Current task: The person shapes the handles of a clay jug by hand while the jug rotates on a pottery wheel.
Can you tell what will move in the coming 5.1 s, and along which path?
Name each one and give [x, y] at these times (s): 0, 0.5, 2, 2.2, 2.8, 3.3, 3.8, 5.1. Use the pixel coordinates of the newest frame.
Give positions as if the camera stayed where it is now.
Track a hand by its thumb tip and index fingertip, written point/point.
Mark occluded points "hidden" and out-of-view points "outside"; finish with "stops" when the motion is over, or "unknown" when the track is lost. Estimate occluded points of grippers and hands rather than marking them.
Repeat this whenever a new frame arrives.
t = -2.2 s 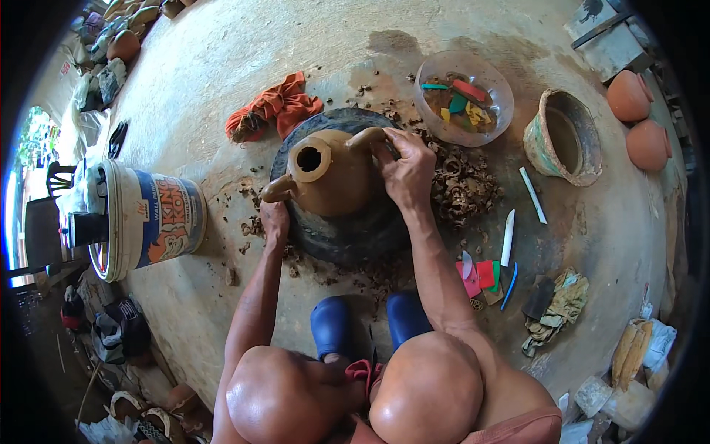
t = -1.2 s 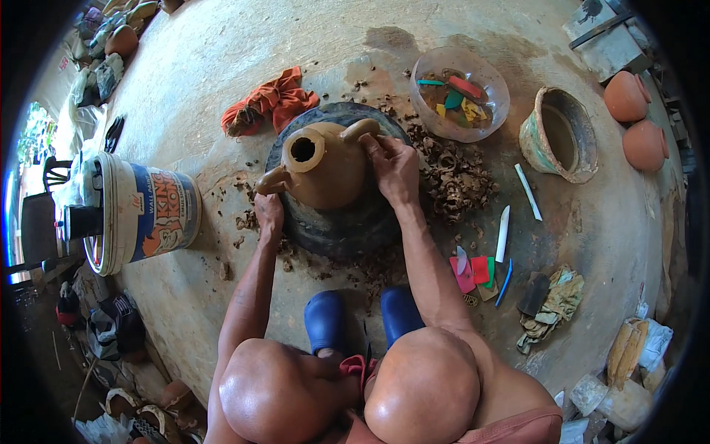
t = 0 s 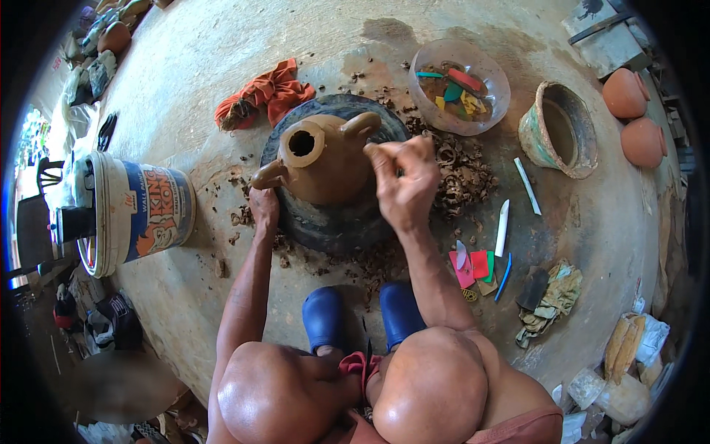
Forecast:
right hand: [364, 152]/[373, 144] [356, 134]/[365, 104] [365, 132]/[372, 121] [367, 132]/[373, 126] [359, 133]/[378, 114] [392, 134]/[395, 126] [362, 154]/[366, 150] [368, 132]/[372, 111]

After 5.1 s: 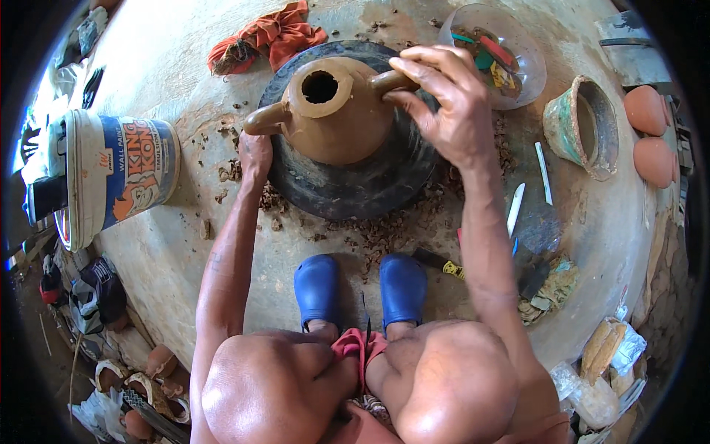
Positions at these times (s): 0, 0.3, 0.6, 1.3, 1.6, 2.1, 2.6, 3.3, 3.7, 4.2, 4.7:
two-handled clay jug: [335, 112] [335, 112] [334, 112] [333, 110] [331, 110] [324, 112] [317, 111] [299, 136] [288, 141] [349, 110] [353, 113]
left hand: [262, 116]/[269, 111] [261, 113]/[266, 108] [264, 110]/[266, 107] [263, 108]/[264, 102] [262, 107]/[263, 106] [254, 116]/[247, 112] [251, 110]/[243, 97] [294, 54]/[293, 34] [249, 120]/[242, 113] [277, 158]/[267, 147] [288, 162]/[260, 151]
right hand: [400, 86]/[410, 61] [410, 93]/[414, 73] [404, 105]/[410, 88] [427, 106]/[428, 105] [390, 122]/[380, 105] [386, 139]/[390, 112] [372, 134]/[397, 75] [536, 123]/[535, 120] [590, 158]/[584, 147] [586, 146]/[591, 146] [285, 144]/[252, 115]

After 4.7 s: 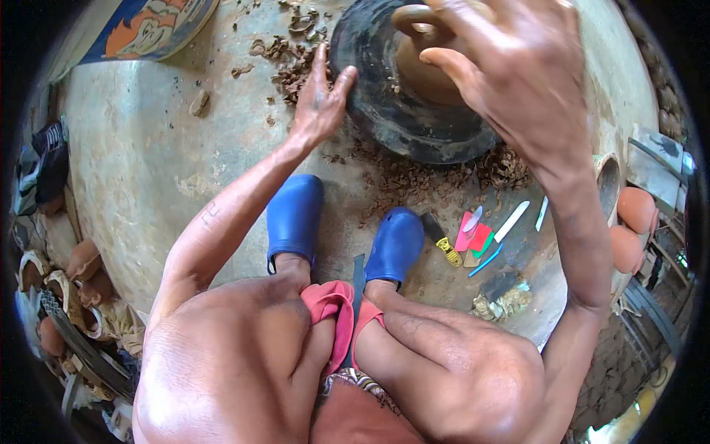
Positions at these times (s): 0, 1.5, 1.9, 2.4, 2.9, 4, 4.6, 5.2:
two-handled clay jug: [430, 61] [441, 50] [458, 60] [468, 58] [465, 61] [459, 60] [474, 61] [470, 53]
round black pottery wheel: [422, 78] [417, 69] [415, 68] [417, 70] [415, 70] [412, 66] [419, 67] [431, 68]
left hand: [355, 66]/[318, 43] [376, 34]/[356, 24] [376, 34]/[355, 22] [378, 28]/[358, 18] [376, 31]/[356, 19] [374, 42]/[350, 29] [373, 71]/[337, 51] [364, 24]/[338, 12]
right hand: [440, 41]/outside [430, 25]/outside [442, 10]/outside [449, 3]/outside outside outside [431, 88]/[441, 66] [385, 95]/[424, 45]

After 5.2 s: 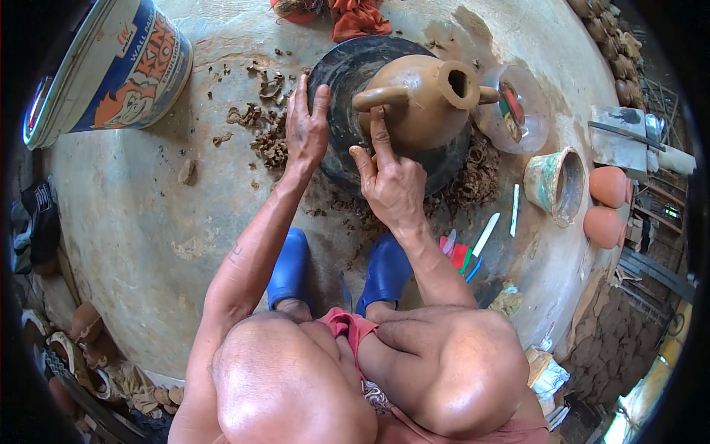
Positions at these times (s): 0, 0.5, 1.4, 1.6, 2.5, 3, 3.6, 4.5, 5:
two-handled clay jug: [419, 102] [421, 103] [422, 103] [420, 100] [418, 104] [408, 108] [399, 112] [404, 108] [397, 112]
left hand: [325, 87]/[301, 74] [314, 93]/[297, 81] [312, 97]/[295, 84] [310, 96]/[293, 84] [314, 95]/[296, 83] [322, 80]/[307, 67] [333, 75]/[320, 63] [333, 72]/[319, 61] [338, 65]/[325, 54]
right hand: [352, 153]/[380, 103] [345, 156]/[380, 103] [339, 158]/[366, 108] [337, 154]/[371, 103] [364, 170]/[367, 159] [360, 91]/[365, 80] [395, 90]/[395, 74] [406, 98]/[403, 65] [389, 134]/[385, 88]

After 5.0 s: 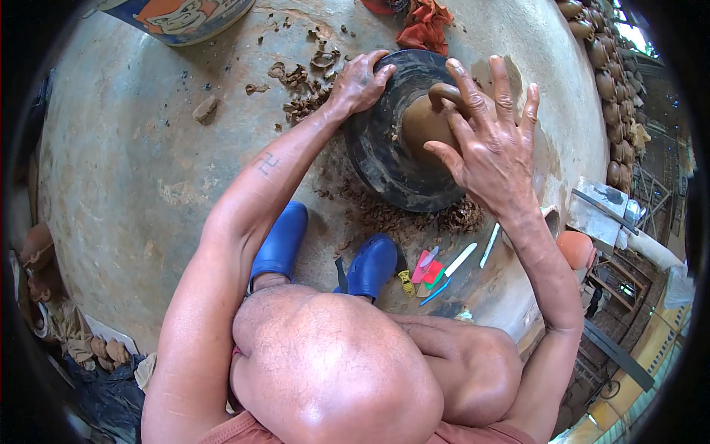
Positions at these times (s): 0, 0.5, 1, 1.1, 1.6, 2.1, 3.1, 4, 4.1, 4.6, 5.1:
two-handled clay jug: [438, 131] [453, 131] [441, 131] [449, 133] [448, 132] [446, 132] [440, 129] [450, 129] [451, 127] [441, 130] [440, 130]
left hand: [394, 67]/[382, 51] [421, 60]/[411, 47] [419, 61]/[414, 50] [417, 60]/[411, 48] [422, 58]/[413, 49] [425, 62]/[416, 50] [426, 63]/[420, 49] [421, 63]/[407, 49] [421, 63]/[406, 49] [416, 64]/[401, 51] [416, 64]/[399, 51]
right hand: [433, 147]/[446, 108] [467, 96]/[489, 92] [459, 84]/[473, 81] [459, 83]/[470, 79] [465, 82]/[472, 76] [467, 88]/[480, 78] [447, 135]/[457, 97] [490, 95]/[495, 87] [505, 88]/[511, 85] [461, 93]/[479, 89] [454, 88]/[462, 75]

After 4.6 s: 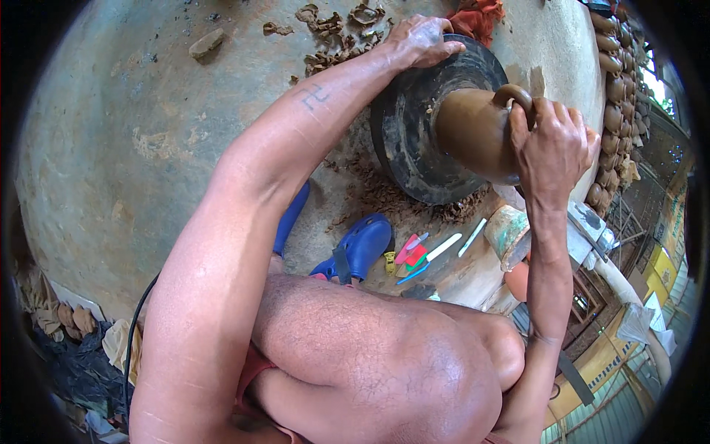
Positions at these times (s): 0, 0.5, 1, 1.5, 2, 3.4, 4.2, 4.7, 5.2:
two-handled clay jug: [484, 134] [485, 135] [482, 134] [480, 134] [476, 134] [485, 136] [493, 138] [492, 139] [501, 141]
left hand: [466, 51]/[450, 30] [465, 50]/[447, 30] [465, 48]/[446, 30] [468, 50]/[449, 29] [470, 51]/[451, 31] [458, 53]/[440, 32] [447, 53]/[427, 36] [444, 56]/[426, 36] [427, 62]/[407, 43]
right hand: [519, 108]/[536, 111] [516, 102]/[528, 92] [511, 99]/[518, 87] [506, 93]/[518, 87] [477, 113]/[496, 103] [518, 95]/[528, 97] [518, 127]/[528, 111] [550, 137]/[553, 115] [450, 161]/[477, 140]

